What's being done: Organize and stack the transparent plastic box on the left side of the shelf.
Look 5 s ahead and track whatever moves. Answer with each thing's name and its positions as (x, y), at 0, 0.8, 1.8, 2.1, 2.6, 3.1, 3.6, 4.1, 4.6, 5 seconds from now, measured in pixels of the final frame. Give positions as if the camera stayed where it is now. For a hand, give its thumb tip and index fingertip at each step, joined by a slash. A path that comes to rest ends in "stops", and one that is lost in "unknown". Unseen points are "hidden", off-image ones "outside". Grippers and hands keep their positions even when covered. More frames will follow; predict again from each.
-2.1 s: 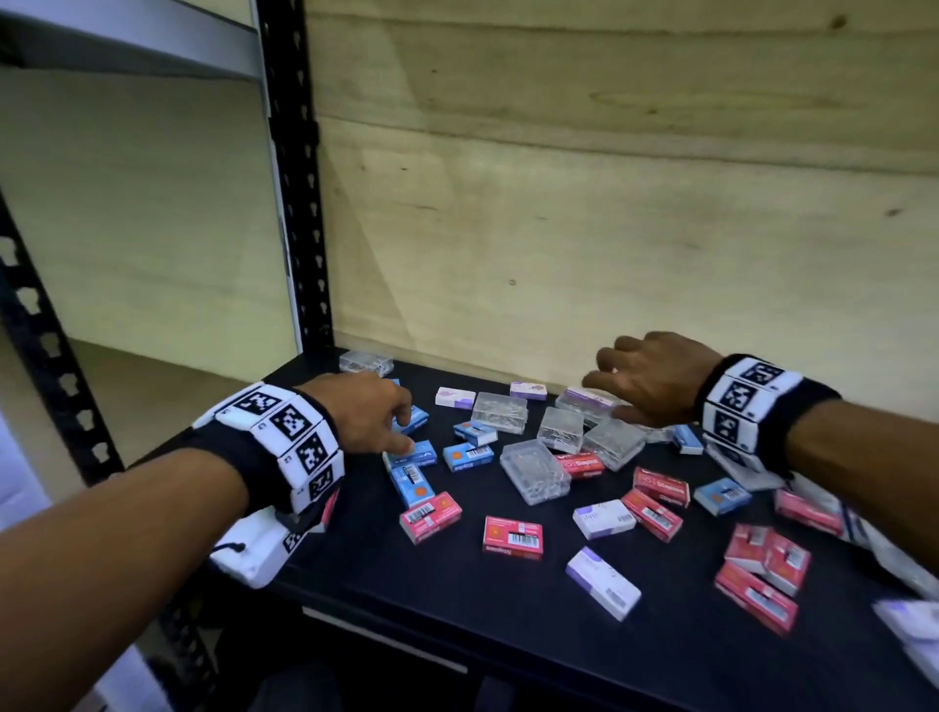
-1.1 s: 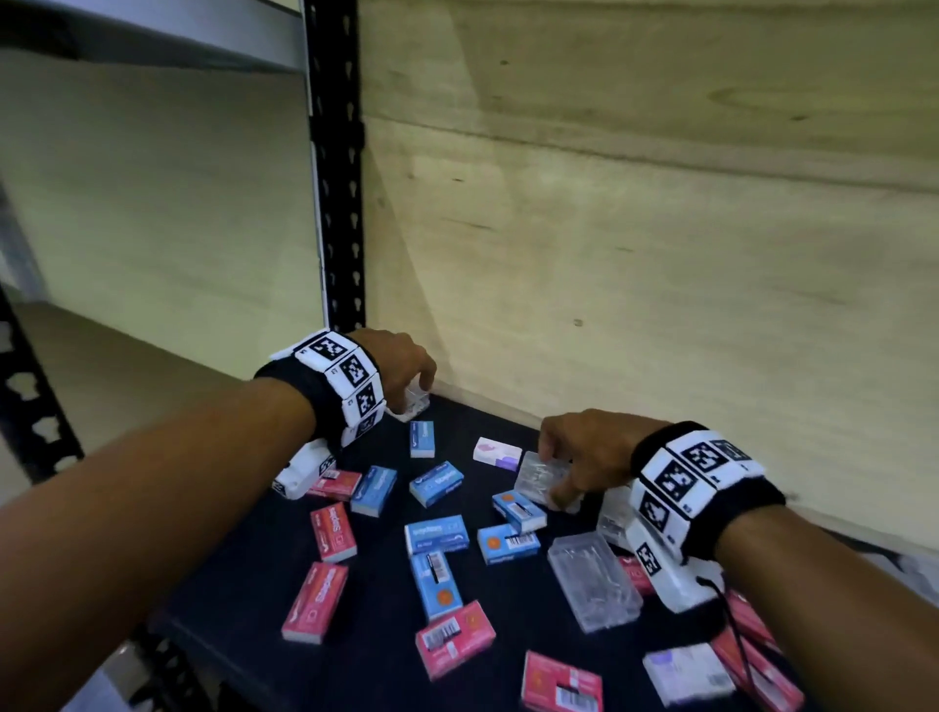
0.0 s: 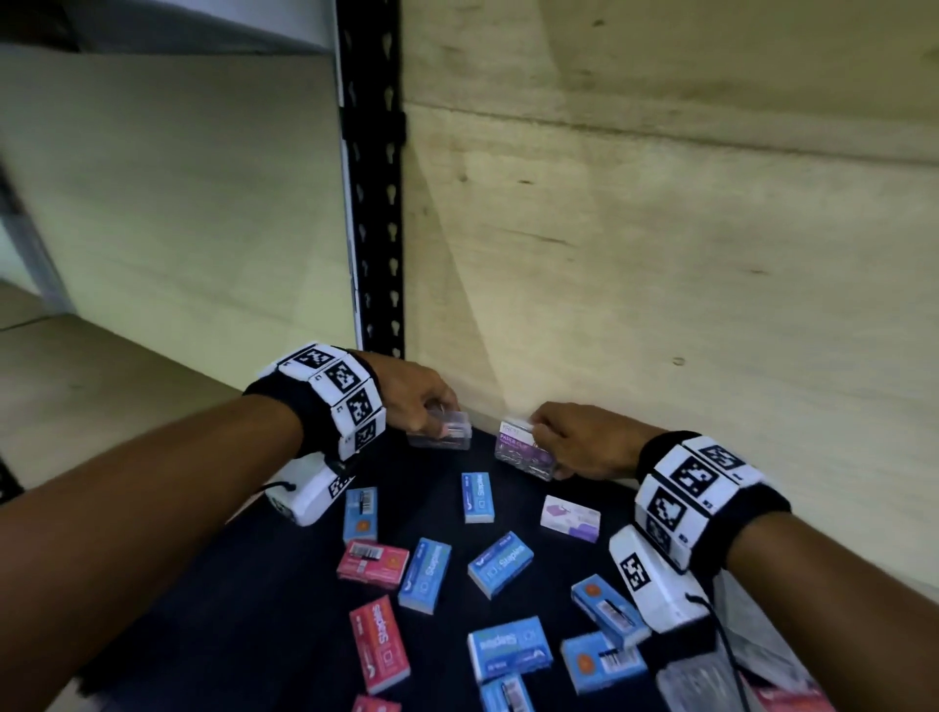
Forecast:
clear plastic paper clip box: (525, 449) (508, 444) (507, 436) stops
clear plastic paper clip box: (747, 619) (747, 619) (747, 619) (747, 619) (747, 619) (747, 619) (752, 622) (759, 622) (759, 622) (730, 596)
clear plastic paper clip box: hidden hidden hidden hidden hidden hidden (780, 564) (789, 560) (798, 563) (803, 570)
blue staples box: (477, 496) (477, 496) (481, 496) (490, 499) (586, 517) (599, 542) hidden hidden hidden hidden
white and purple staples box: (571, 518) (571, 518) (562, 515) (570, 524) (653, 552) (672, 564) hidden hidden hidden hidden
left hand: (449, 428)/(455, 415) (427, 409)/(453, 393) (493, 524)/(474, 474) (497, 529)/(483, 476) (602, 553)/(578, 488) (635, 560)/(589, 500) (793, 670)/(732, 572) (825, 699)/(722, 605) (817, 679)/(749, 595) (728, 619)/(740, 603)
right hand: (533, 428)/(540, 446) (515, 425)/(516, 423) (574, 543)/(586, 503) (589, 548)/(593, 513) (674, 577)/(667, 534) (698, 574)/(693, 534) (807, 592)/(797, 548) (794, 606)/(793, 529) (808, 615)/(813, 563) (819, 623)/(805, 545)

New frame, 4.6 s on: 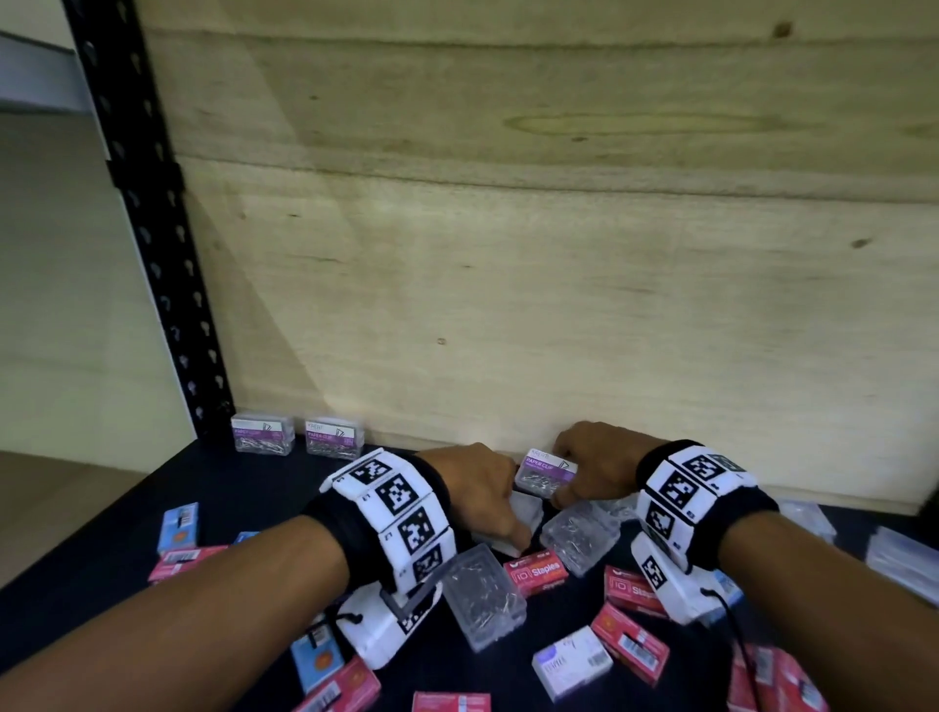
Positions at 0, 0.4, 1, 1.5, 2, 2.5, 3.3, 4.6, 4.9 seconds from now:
clear plastic paper clip box: (519, 521) (501, 509) (491, 501) (476, 488) (330, 448) (244, 456) (247, 458) hidden (239, 456)
clear plastic paper clip box: (546, 473) (547, 476) (548, 485) (542, 481) (429, 451) (337, 460) (312, 461) stops
blue staples box: (178, 529) (178, 529) (178, 529) (178, 529) (178, 529) (178, 529) (178, 529) (289, 475) (479, 479)
blue staples box: (324, 536) (324, 536) (324, 536) (324, 536) (324, 536) (324, 536) (324, 536) (426, 493) (597, 488)
left hand: (535, 539)/(507, 502) (483, 519)/(503, 510) (501, 510)/(490, 475) (473, 489)/(471, 461) (313, 449)/(331, 423) (218, 453)/(245, 426) (220, 452)/(244, 423) (299, 479)/(306, 452) (485, 494)/(474, 468)
right hand: (552, 506)/(562, 472) (557, 510)/(553, 460) (558, 503)/(553, 473) (549, 485)/(549, 460) (436, 458)/(439, 430) (338, 459)/(347, 438) (310, 452)/(317, 426) (435, 509)/(431, 476) (606, 502)/(605, 473)

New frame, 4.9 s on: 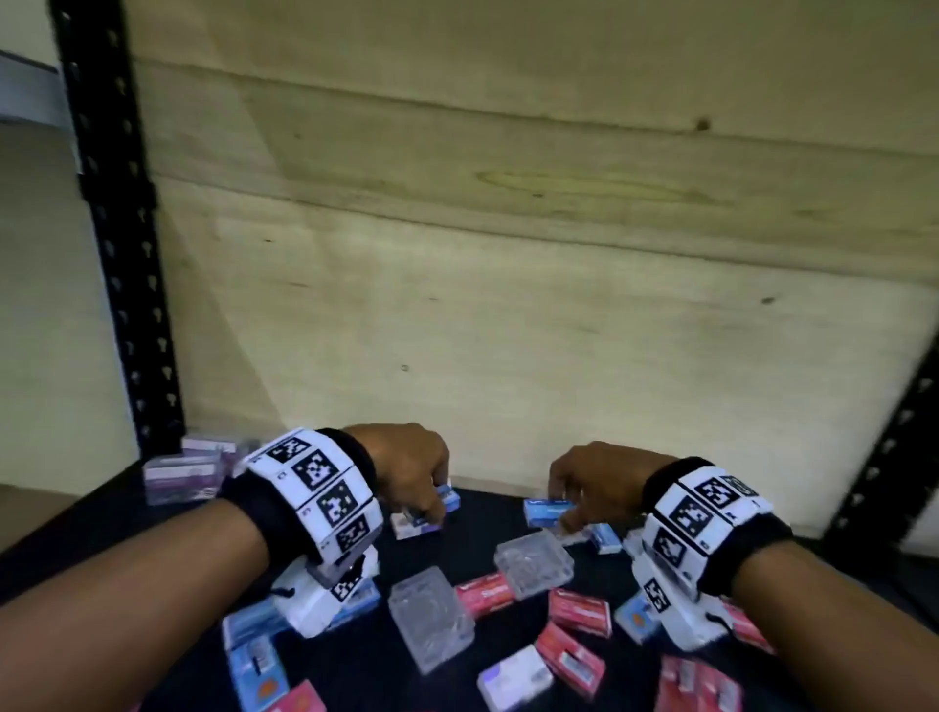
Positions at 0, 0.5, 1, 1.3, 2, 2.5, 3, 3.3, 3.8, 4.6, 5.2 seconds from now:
clear plastic paper clip box: (569, 524) (569, 524) (569, 524) (573, 518) (539, 477) (421, 483) (288, 492) (206, 497) (147, 509) stops
clear plastic paper clip box: hidden (667, 562) (667, 562) (668, 563) (618, 513) (519, 492) (380, 477) (307, 481) (254, 511) (250, 507) (248, 503)
blue staples box: (437, 502) (514, 517) stops
blue staples box: (549, 512) (645, 500) (638, 518) stops
blue staples box: (198, 588) (198, 588) (198, 588) (198, 588) (198, 588) (198, 588) (198, 588) (198, 588) (198, 588) (190, 585) (290, 547)
red staples box: (136, 592) (136, 592) (136, 592) (136, 592) (136, 592) (136, 592) (136, 592) (136, 592) (136, 592) (136, 590) (188, 545)
left hand: (443, 517)/(433, 492) (504, 530)/(497, 512) (558, 510)/(525, 485) (580, 537)/(536, 505) (544, 494)/(555, 456) (429, 498)/(435, 461) (281, 508)/(303, 473) (203, 503)/(216, 475) (141, 508)/(160, 483) (93, 617)/(132, 570) (164, 567)/(177, 534)
right hand: (556, 526)/(556, 498) (653, 508)/(660, 499) (651, 513)/(655, 509) (636, 560)/(687, 556) (596, 505)/(610, 500) (509, 464)/(523, 485) (366, 461)/(379, 465) (304, 474)/(312, 460) (254, 515)/(267, 486) (217, 576)/(170, 558) (309, 557)/(303, 517)

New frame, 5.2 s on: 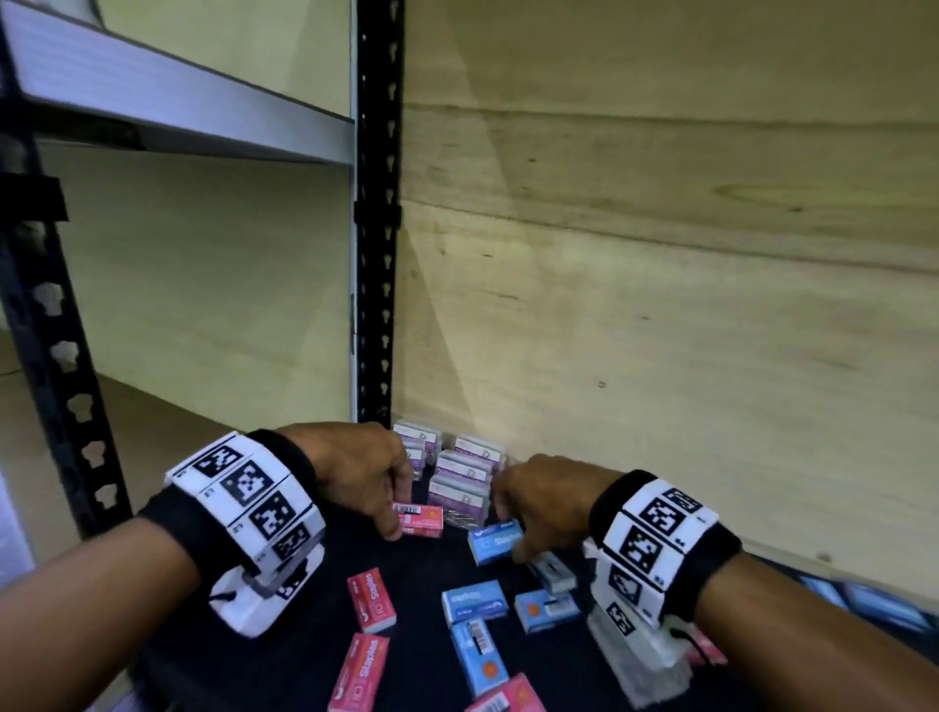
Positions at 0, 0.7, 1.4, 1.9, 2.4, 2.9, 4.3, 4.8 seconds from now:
clear plastic paper clip box: (640, 664) (640, 664) (640, 664) (640, 664) (645, 661) (662, 658) (609, 600) (403, 484)
clear plastic paper clip box: (750, 624) (750, 624) (750, 624) (750, 624) (744, 622) (744, 609) (690, 558) (498, 495)
blue staples box: (494, 540) (875, 600) (925, 649) outside hidden hidden hidden hidden
red staples box: (418, 520) (664, 556) (677, 581) stops
left hand: (402, 534)/(406, 507) (655, 569)/(646, 542) (666, 593)/(659, 558) (630, 617)/(641, 582) (637, 686)/(662, 628) (695, 654)/(655, 665) (608, 606)/(613, 586) (391, 483)/(398, 467)
right hand: (511, 554)/(503, 514) (906, 634)/(907, 596) outside (799, 624)/(779, 584) (782, 658)/(737, 593) (760, 604)/(736, 592) (706, 563)/(708, 568) (505, 502)/(533, 505)

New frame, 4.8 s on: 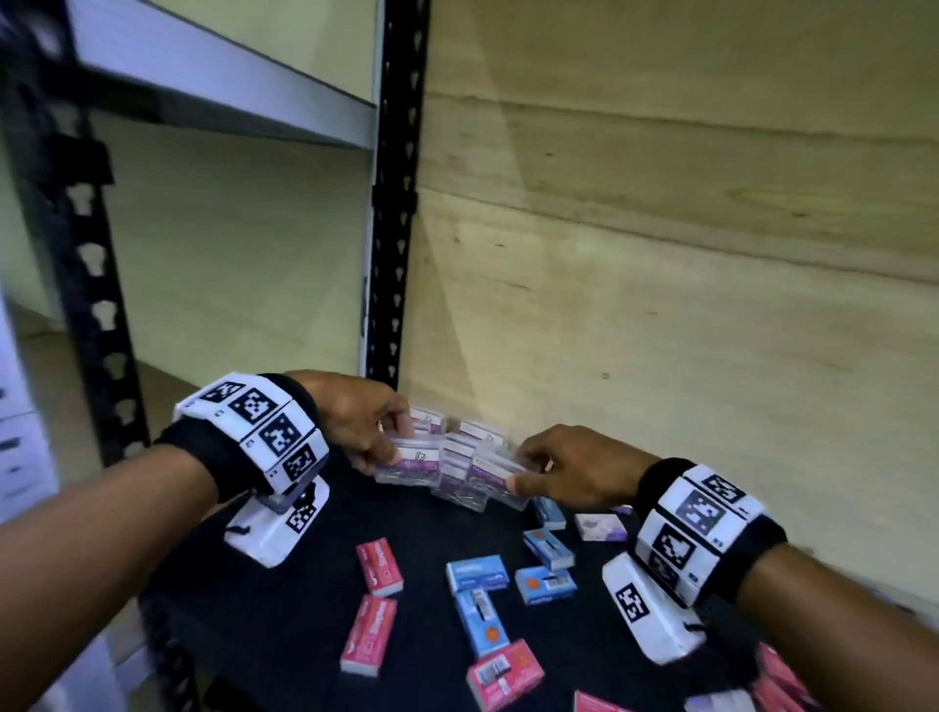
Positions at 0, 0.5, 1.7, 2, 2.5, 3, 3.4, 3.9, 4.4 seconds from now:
clear plastic paper clip box: (409, 460) (361, 472) stops
clear plastic paper clip box: (500, 474) (434, 497) (445, 491) stops
red staples box: (379, 567) (379, 567) (378, 564) (354, 549) (457, 502) (557, 480) (555, 483) (549, 481) (544, 480)
red staples box: (368, 634) (368, 634) (368, 632) (365, 631) (504, 558) (649, 517) (639, 514) stops
left hand: (398, 458)/(405, 444) (352, 463)/(366, 450) (357, 572)/(395, 545) (331, 564)/(355, 533) (452, 509)/(456, 486) (562, 481)/(550, 463) (565, 493)/(549, 467) (645, 539)/(625, 513) (841, 630)/(807, 591)
right hand: (507, 480)/(533, 484) (435, 493)/(463, 496) (369, 660)/(404, 602) (351, 688)/(395, 604) (509, 589)/(505, 542) (643, 536)/(676, 523) (627, 529)/(664, 521) (717, 540)/(742, 540) outside

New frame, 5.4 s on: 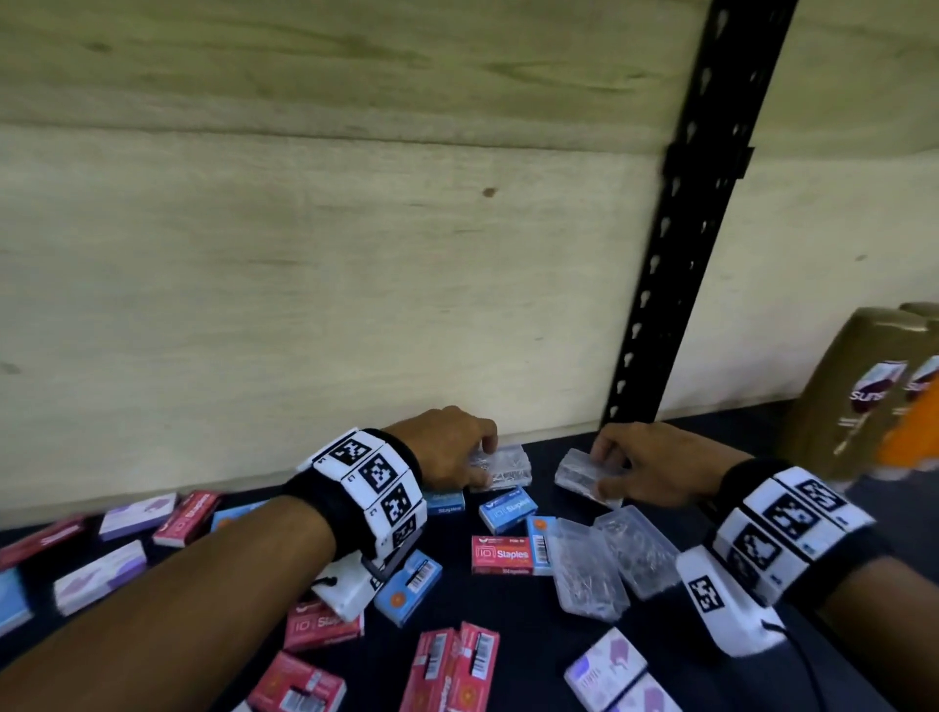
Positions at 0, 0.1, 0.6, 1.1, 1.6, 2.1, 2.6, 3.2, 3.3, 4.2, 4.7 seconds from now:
clear plastic paper clip box: (500, 467) (507, 467) (512, 455) (496, 451) (346, 465) outside outside outside outside outside outside
clear plastic paper clip box: (590, 477) (591, 471) (599, 457) (597, 457) (467, 448) (126, 548) outside outside outside outside hidden
left hand: (494, 481)/(491, 452) (500, 472)/(497, 452) (504, 428)/(503, 442) (487, 451)/(488, 433) (335, 458)/(342, 441) outside outside outside outside outside outside
right hand: (589, 490)/(591, 465) (592, 474)/(594, 465) (607, 433)/(603, 454) (595, 441)/(609, 456) (477, 422)/(486, 439) (171, 509)/(183, 493) outside outside outside outside outside

